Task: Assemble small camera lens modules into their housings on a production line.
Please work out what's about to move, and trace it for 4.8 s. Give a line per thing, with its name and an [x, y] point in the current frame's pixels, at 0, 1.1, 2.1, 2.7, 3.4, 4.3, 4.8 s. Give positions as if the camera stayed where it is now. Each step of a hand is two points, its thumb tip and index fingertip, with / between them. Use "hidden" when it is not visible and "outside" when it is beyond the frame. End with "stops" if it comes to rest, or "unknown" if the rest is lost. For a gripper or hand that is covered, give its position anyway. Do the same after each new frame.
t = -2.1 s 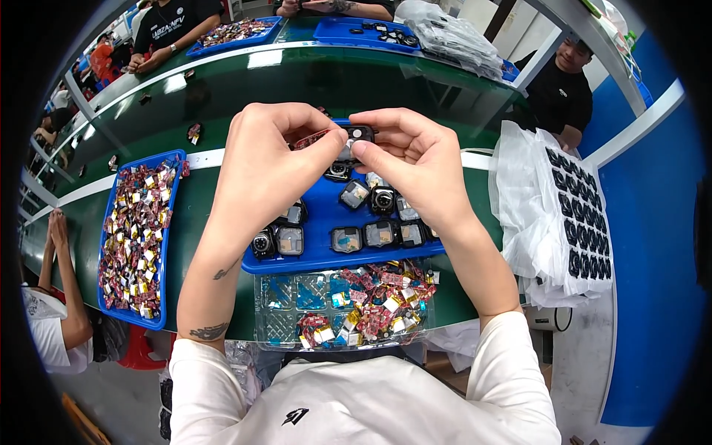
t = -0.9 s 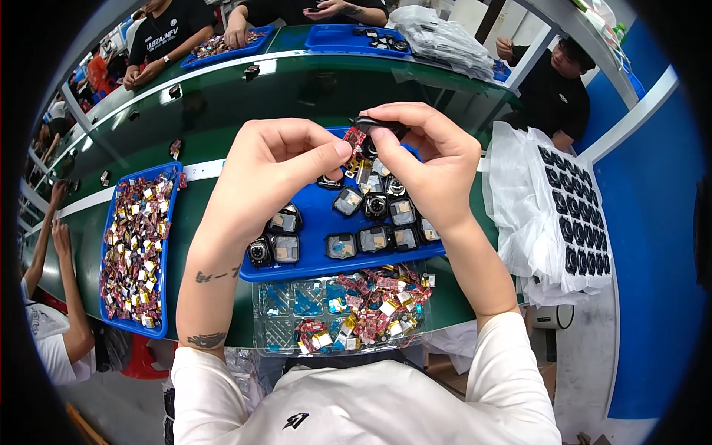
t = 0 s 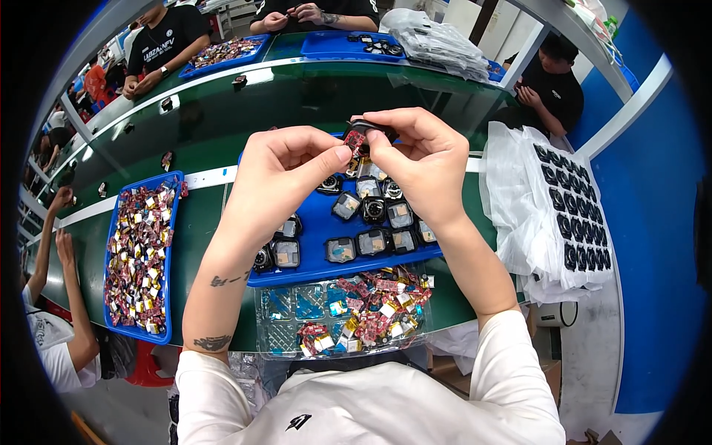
black camera housing: [372, 131] [409, 107] hidden hidden [334, 124] stops
red circuit board with battery: [355, 144] [402, 109] hidden hidden [331, 123] stops
red circuit board with battery: hidden hidden hidden [321, 221] [347, 198] [348, 167] [336, 171]
left hand: [347, 154]/[349, 156] [248, 86]/[240, 112] [288, 79]/[292, 116] [333, 196]/[327, 185] [337, 192]/[331, 176] [349, 171]/[351, 166] [355, 167]/[351, 164]
right hand: [370, 135]/[365, 115] [408, 102]/[407, 103] [322, 326]/[326, 313] [335, 216]/[335, 212] [361, 181]/[354, 179] [371, 181]/[377, 145] [379, 151]/[375, 143]

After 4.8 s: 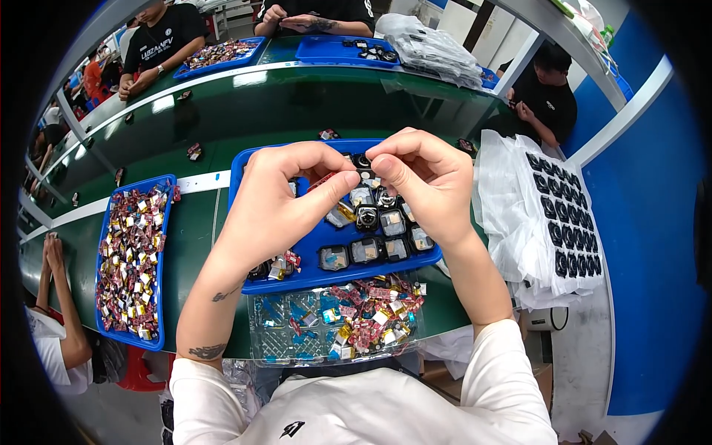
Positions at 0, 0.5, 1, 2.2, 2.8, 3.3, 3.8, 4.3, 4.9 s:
red circuit board with battery: [332, 181] [337, 183] [323, 182] [293, 163] [306, 176] [304, 175] [322, 168] [333, 161] [355, 165]
black camera housing: [365, 250] [365, 250] [365, 250] [341, 177] [339, 179] [337, 182] [350, 168] [353, 165] [372, 158]
left hand: [350, 177]/[347, 174] [354, 173]/[353, 174] [355, 188]/[350, 184] [330, 158]/[324, 166] [324, 173]/[315, 176] [319, 171]/[310, 175] [339, 171]/[332, 164] [334, 162]/[323, 156] [348, 178]/[339, 180]
right hand: [376, 162]/[372, 153] [375, 162]/[373, 169] [355, 167]/[358, 168] [348, 172]/[347, 165] [340, 185]/[328, 165] [335, 182]/[326, 169] [352, 162]/[344, 150] [359, 156]/[357, 144] [369, 155]/[369, 141]

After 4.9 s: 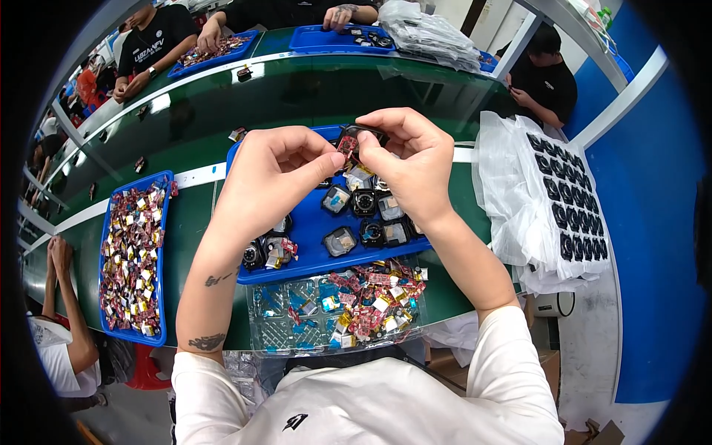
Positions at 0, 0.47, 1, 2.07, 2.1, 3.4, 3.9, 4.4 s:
red circuit board with battery: [347, 147] [348, 143] [344, 137] hidden hidden [407, 132] stops
black camera housing: [363, 138] [361, 138] [352, 137] hidden hidden [410, 133] stops
left hand: [340, 161]/[332, 163] [336, 153]/[334, 154] [333, 143]/[327, 141] [299, 126]/[303, 107] [297, 126]/[301, 106] [353, 232]/[337, 213] [352, 220]/[337, 205] [352, 223]/[329, 207]
right hand: [361, 136]/[360, 122] [359, 138]/[358, 122] [348, 144]/[355, 127] [475, 126]/[481, 132] [473, 126]/[481, 131] [365, 226]/[367, 187] [374, 209]/[377, 204] [378, 216]/[373, 204]

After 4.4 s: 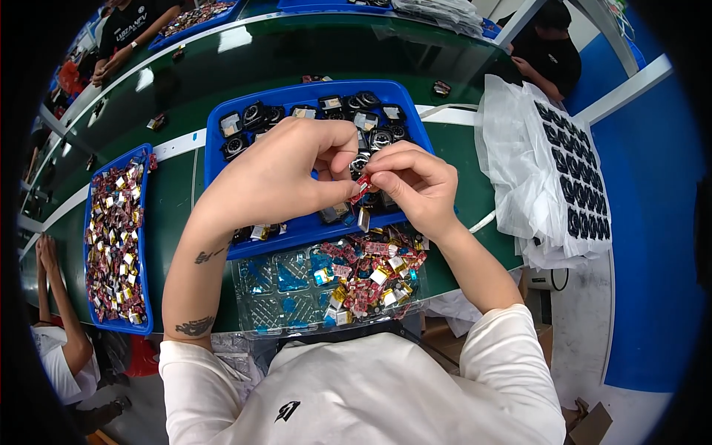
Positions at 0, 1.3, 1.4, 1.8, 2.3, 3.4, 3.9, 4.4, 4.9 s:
red circuit board with battery: [363, 188] [339, 163] [338, 161] [337, 161] [319, 138] [316, 143] [318, 143] [325, 157] [334, 158]
black camera housing: [334, 211] [334, 211] [334, 211] [334, 211] [334, 211] [334, 211] [329, 208] [359, 166] [361, 168]
left hand: [347, 187]/[321, 169] [351, 168]/[348, 159] [351, 163]/[348, 153] [355, 167]/[349, 160] [342, 144]/[331, 143] [347, 152]/[339, 151] [349, 149]/[341, 151] [346, 164]/[336, 165] [346, 162]/[336, 160]
right hand: [376, 178]/[371, 165] [377, 162]/[373, 155] [379, 159]/[373, 154] [382, 169]/[374, 171] [351, 218]/[354, 213] [346, 229]/[354, 226] [342, 212]/[348, 183] [363, 169]/[358, 151] [362, 174]/[355, 149]

